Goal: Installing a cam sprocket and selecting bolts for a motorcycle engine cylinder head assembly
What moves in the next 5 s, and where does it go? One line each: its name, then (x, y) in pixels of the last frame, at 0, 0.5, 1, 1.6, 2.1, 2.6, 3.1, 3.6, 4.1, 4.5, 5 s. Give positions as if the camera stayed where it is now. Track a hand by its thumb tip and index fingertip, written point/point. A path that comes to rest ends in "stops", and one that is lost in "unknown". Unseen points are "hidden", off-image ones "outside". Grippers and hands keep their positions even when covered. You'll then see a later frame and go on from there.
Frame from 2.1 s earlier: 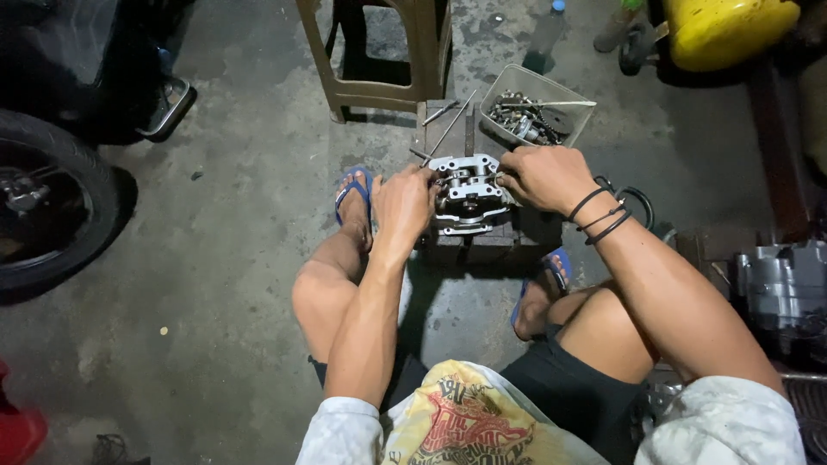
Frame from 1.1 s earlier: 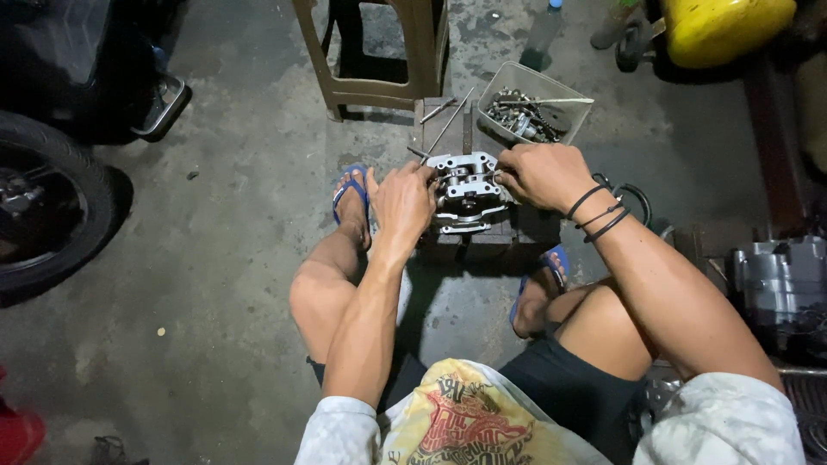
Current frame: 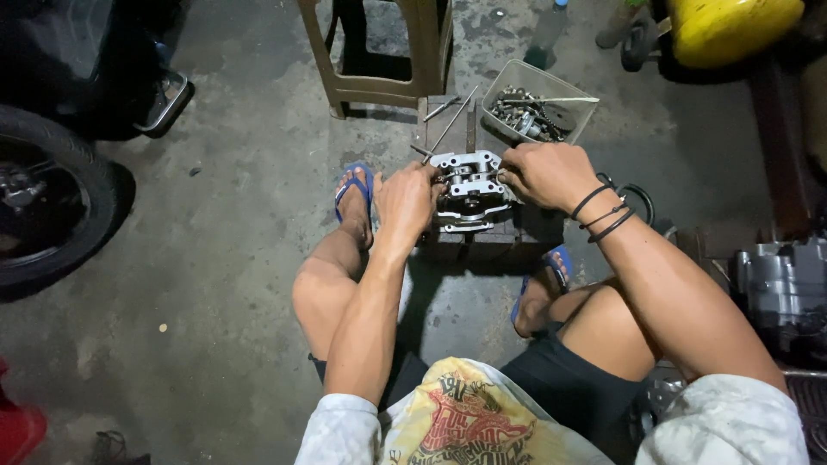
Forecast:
grey cloth rag: hidden hidden hidden hidden hidden hidden (537, 163) (580, 166) (634, 208) (588, 179) (519, 178)
left hand: (439, 186)/(438, 180) (440, 184)/(440, 179) (438, 178)/(432, 173) (430, 186)/(435, 182) (430, 184)/(438, 180) (432, 189)/(436, 181) (442, 174)/(427, 161) (487, 208)/(472, 154) (478, 209)/(471, 159) (488, 207)/(473, 161) (518, 191)/(507, 154)
right hand: (507, 177)/(512, 170) (505, 176)/(510, 168) (503, 176)/(509, 167) (502, 176)/(506, 167) (502, 178)/(510, 169) (503, 176)/(510, 168) (533, 157)/(541, 150) (593, 156)/(591, 146) (647, 194)/(652, 192) (600, 165)/(606, 160) (527, 160)/(533, 136)

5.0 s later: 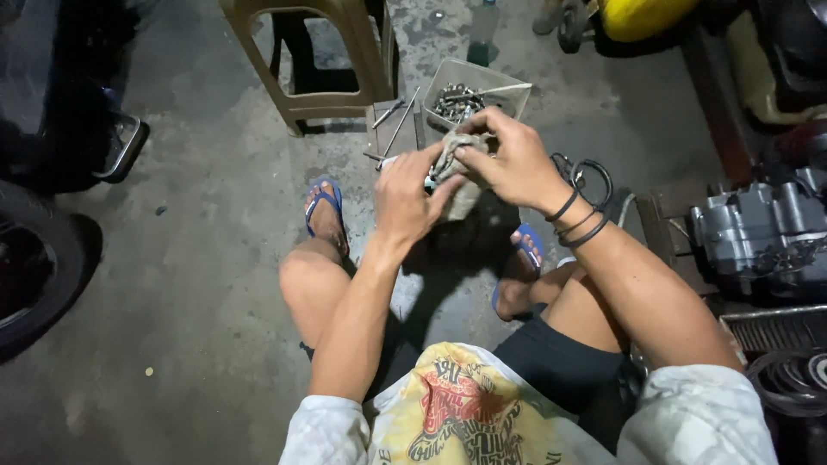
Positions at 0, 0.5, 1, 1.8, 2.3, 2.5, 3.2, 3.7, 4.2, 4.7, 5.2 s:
grey cloth rag: (459, 168) (426, 142) (492, 53) (380, 122) (357, 61) (380, 95) (405, 129) stops
dark cam sprocket: (496, 102) (496, 102) (496, 102) (496, 102) (496, 102) (519, 73) (516, 89) (506, 71) (506, 80) (498, 100) (491, 113)
thin white-handled brush: (490, 90) (490, 90) (490, 90) (490, 90) (490, 90) (490, 90) (490, 90) (490, 90) (490, 90) (490, 90) (473, 81)
left hand: (461, 180)/(443, 148) (425, 149)/(409, 170) (423, 141)/(405, 105) (367, 133)/(370, 112) (364, 63)/(352, 74) (378, 92)/(369, 94) (413, 124)/(400, 92) (414, 136)/(406, 103) stops
right hand: (463, 150)/(464, 127) (450, 147)/(436, 123) (503, 86)/(517, 48) (497, 120)/(498, 92) (507, 99)/(508, 80) (517, 83)/(518, 73) (513, 95)/(514, 90) (518, 64)/(519, 62) (503, 84)/(508, 77) (509, 97)/(510, 89) (503, 99)/(507, 94)

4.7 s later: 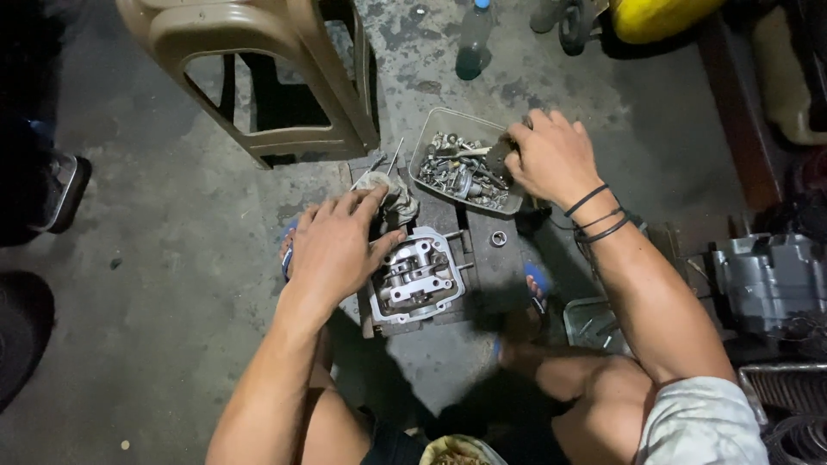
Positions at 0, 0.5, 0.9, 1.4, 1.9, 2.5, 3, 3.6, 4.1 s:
dark cam sprocket: (500, 158) (495, 186) stops
thin white-handled brush: (463, 152) (471, 152) (491, 138) (519, 150) (484, 181) stops
small steel bolt: hidden hidden hidden hidden hidden (431, 143) (438, 156) (438, 253) (431, 277)
left hand: (396, 237)/(383, 188) (402, 236)/(388, 189) (402, 238)/(389, 191) (381, 230)/(373, 191) (369, 230)/(357, 189) (371, 221)/(356, 180) (369, 213)/(360, 184) (412, 289)/(402, 217) (402, 267)/(384, 205)
right hand: (514, 156)/(515, 143) (507, 159)/(511, 150) (519, 150)/(520, 140) (457, 148)/(461, 140) (440, 151)/(442, 142) (430, 149)/(437, 134) (441, 162)/(432, 144) (452, 260)/(440, 246) (439, 288)/(440, 279)

